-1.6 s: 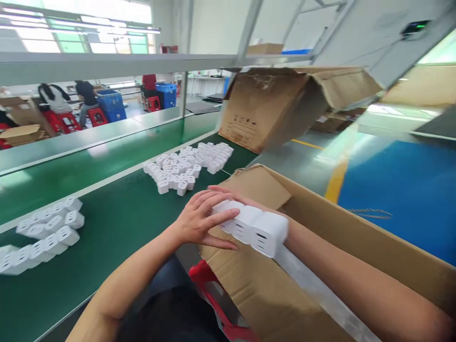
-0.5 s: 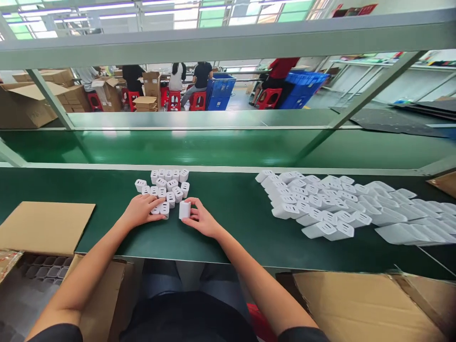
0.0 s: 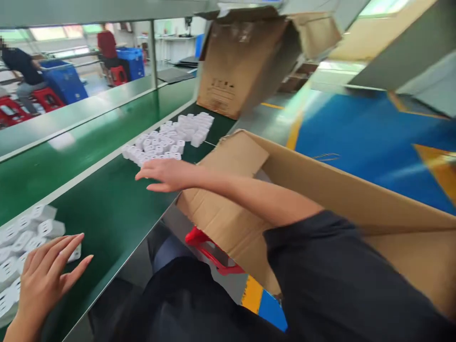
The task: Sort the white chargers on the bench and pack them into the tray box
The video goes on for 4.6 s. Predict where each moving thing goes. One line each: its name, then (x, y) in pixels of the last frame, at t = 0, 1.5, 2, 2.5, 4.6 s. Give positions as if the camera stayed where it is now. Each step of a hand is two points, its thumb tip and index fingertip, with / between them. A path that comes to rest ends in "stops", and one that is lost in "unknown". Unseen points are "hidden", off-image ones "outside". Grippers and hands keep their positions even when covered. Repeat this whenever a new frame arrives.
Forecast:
left hand: (88, 252)/(80, 234) (243, 222)/(253, 212) (238, 222)/(246, 216) (243, 223)/(250, 213) (79, 323)/(61, 286)

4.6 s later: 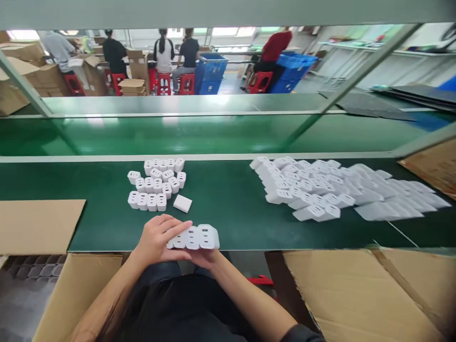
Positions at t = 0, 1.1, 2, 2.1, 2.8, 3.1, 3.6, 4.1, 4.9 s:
white charger: hidden hidden hidden hidden (160, 220) (149, 219) (150, 220) (149, 220) (168, 222)
white charger: hidden hidden hidden hidden (170, 220) (160, 220) (160, 220) (160, 220) (236, 215)
row of three white chargers: (196, 237) (178, 219) (180, 223) (181, 223) (191, 223) (182, 223) (182, 224) (178, 224) (263, 229)
left hand: (192, 259)/(190, 224) (173, 224)/(175, 209) (178, 230)/(178, 213) (179, 229)/(179, 213) (177, 240)/(174, 206) (158, 233)/(150, 204) (159, 233)/(153, 203) (153, 229)/(149, 206) (231, 220)/(247, 211)
right hand: (194, 234)/(178, 233) (190, 225)/(192, 208) (190, 233)/(188, 209) (190, 233)/(186, 211) (184, 236)/(183, 209) (180, 234)/(178, 210) (178, 233)/(177, 209) (168, 230)/(168, 212) (253, 230)/(258, 216)

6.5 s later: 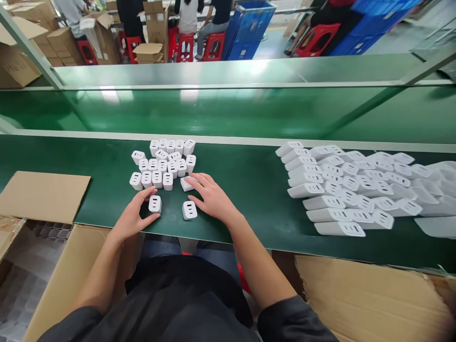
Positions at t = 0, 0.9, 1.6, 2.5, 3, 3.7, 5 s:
white charger: (187, 183) (214, 198) (201, 211) (205, 210) (200, 213) (201, 215) (309, 205)
white charger: (155, 204) (175, 210) (179, 208) (175, 211) stops
left hand: (158, 212)/(155, 188) (191, 226)/(185, 190) (187, 218)/(184, 192) (186, 216)/(187, 200) (187, 218)/(188, 203) (186, 221)/(189, 203) (185, 221)/(186, 201)
right hand: (190, 194)/(183, 180) (214, 203)/(217, 189) (199, 219)/(193, 200) (196, 219)/(200, 199) (196, 223)/(194, 201) (194, 224)/(196, 203) (292, 200)/(320, 199)

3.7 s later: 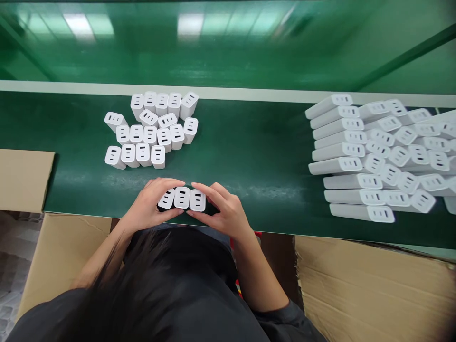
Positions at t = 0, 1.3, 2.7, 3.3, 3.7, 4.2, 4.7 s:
white charger: (198, 199) (333, 180) hidden hidden hidden hidden hidden
white charger: (114, 157) (114, 157) (125, 176) (146, 188) (154, 186) stops
white charger: (129, 155) (129, 155) (129, 155) (129, 155) (170, 182) stops
white charger: (143, 154) (143, 154) hidden (182, 177) (183, 182) (183, 185) (182, 188)
white charger: (158, 157) (158, 157) hidden (194, 190) (197, 189) (197, 191) (194, 194)
white charger: (166, 199) (165, 197) (86, 199) (90, 191) stops
white charger: (182, 198) (179, 195) (102, 188) (105, 183) stops
left hand: (180, 207)/(183, 186) (178, 207)/(179, 183) (106, 194)/(99, 178) (146, 213)/(126, 194) (166, 193)/(161, 162) (167, 192)/(164, 164) (166, 194)/(159, 163)
right hand: (189, 210)/(191, 185) (313, 175)/(349, 174) (147, 186)/(123, 177) (184, 204)/(179, 161) (184, 197)/(176, 163) (183, 199)/(175, 167) (172, 204)/(165, 174)

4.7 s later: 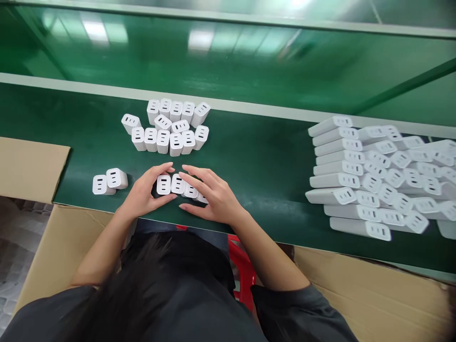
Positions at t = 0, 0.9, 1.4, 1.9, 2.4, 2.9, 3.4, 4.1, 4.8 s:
white charger: (164, 184) (160, 184) (161, 187) (169, 194) (171, 195) (170, 194) (141, 181) (129, 180) (109, 183)
white charger: (178, 184) (177, 183) (287, 148) stops
white charger: (191, 190) (191, 189) (299, 158) (297, 163) stops
white charger: (203, 197) (202, 195) (202, 194) (184, 197) (185, 197) (184, 194) (148, 186) (139, 179) (109, 171)
white charger: (102, 184) (102, 184) (102, 184) (102, 184) (102, 184) (102, 184) (102, 186) (102, 193) (103, 201)
white charger: (117, 179) (117, 179) (117, 179) (117, 179) (117, 179) (117, 179) (117, 180) (124, 182) (110, 192)
left hand: (175, 195)/(172, 164) (172, 194)/(167, 163) (172, 198)/(168, 164) (171, 205)/(177, 179) (173, 204)/(181, 182) (174, 204)/(182, 181) (118, 197)/(106, 166) (141, 192)/(131, 170) (102, 182)/(112, 167)
right hand: (181, 204)/(177, 175) (177, 191)/(173, 171) (274, 147)/(300, 127) (179, 207)/(177, 181) (177, 208)/(177, 179) (183, 206)/(173, 203) (136, 190)/(125, 172) (144, 190)/(128, 160) (134, 196)/(120, 154)

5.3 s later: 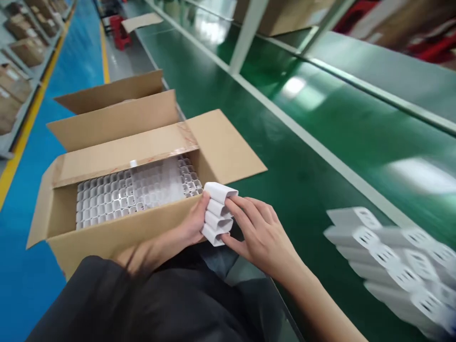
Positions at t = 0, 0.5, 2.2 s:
white charger: (218, 208) (163, 185) hidden
white charger: (221, 193) (156, 177) hidden
white charger: (214, 235) (171, 197) hidden
white charger: (217, 222) (169, 192) hidden
taped cardboard box flap: (125, 154) (125, 154) (99, 135)
left hand: (207, 189)/(223, 197) (112, 193)/(114, 186) (100, 164)/(85, 145)
right hand: (222, 223)/(221, 197) (170, 188)/(162, 178) unknown

